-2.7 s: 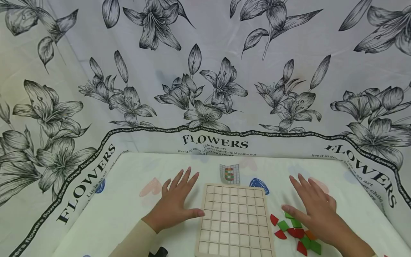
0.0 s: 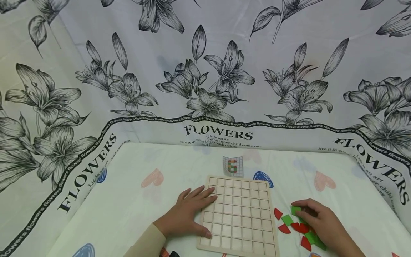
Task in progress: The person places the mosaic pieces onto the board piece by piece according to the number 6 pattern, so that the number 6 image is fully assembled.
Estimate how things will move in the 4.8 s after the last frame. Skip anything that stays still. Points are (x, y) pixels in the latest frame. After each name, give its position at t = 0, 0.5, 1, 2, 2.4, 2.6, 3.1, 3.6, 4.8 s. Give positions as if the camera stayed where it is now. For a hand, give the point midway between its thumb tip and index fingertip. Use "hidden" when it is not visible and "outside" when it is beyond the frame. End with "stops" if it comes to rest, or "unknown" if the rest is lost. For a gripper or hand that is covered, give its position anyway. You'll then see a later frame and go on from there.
green square tile: (296, 211) (298, 208) (295, 206) (266, 198) (251, 194) (246, 190) (238, 184) (235, 188) (237, 191)
right hand: (291, 210) (294, 204) (292, 204) (263, 198) (248, 194) (243, 190) (235, 183) (232, 187) (233, 191)

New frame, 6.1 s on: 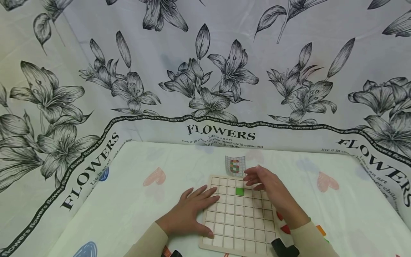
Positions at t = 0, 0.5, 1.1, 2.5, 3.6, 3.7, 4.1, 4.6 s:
red quarter-circle tile: (279, 216) (279, 216) (279, 216) (281, 213) (284, 208) (284, 207) (277, 204) (264, 197)
right hand: (246, 172) (265, 178) (286, 187) (274, 212) (279, 205) (279, 204) (274, 201) (261, 195)

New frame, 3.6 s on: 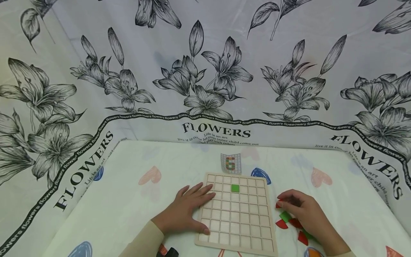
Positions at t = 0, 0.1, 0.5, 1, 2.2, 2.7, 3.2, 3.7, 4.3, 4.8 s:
red quarter-circle tile: (279, 204) (279, 204) (272, 201) (259, 193) (234, 182) (227, 185) (226, 188) stops
right hand: (274, 202) (274, 201) (269, 198) (256, 192) (231, 181) (224, 183) (223, 186) (223, 187) (221, 180) (229, 171)

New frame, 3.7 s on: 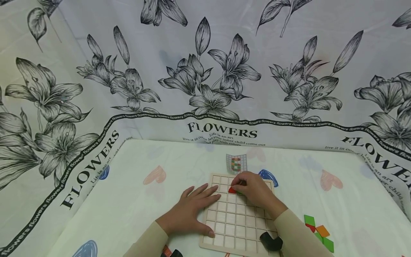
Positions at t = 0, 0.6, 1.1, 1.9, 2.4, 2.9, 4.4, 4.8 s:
right hand: (229, 189) (227, 182) (235, 173) (262, 167) (276, 176) (287, 186) (286, 222) (287, 224)

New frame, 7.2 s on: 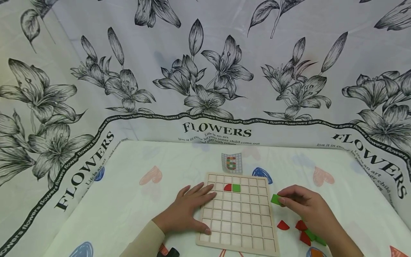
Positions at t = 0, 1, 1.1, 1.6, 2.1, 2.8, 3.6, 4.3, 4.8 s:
green square tile: (277, 200) (244, 190) (241, 189) (232, 188) (227, 194) stops
right hand: (275, 199) (242, 189) (240, 188) (229, 187) (224, 192) (224, 193) (229, 178) (247, 172) (265, 174)

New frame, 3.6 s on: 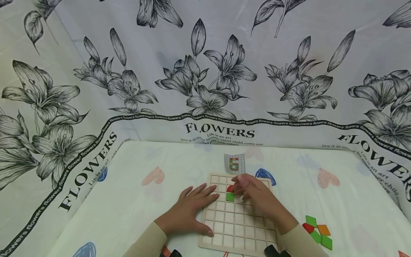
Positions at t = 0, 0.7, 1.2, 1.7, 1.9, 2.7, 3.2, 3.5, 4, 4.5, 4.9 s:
right hand: (232, 180) (251, 174) (269, 176) (280, 182) (288, 188) (310, 198) (309, 209) (307, 215) (307, 220) (308, 216) (307, 212)

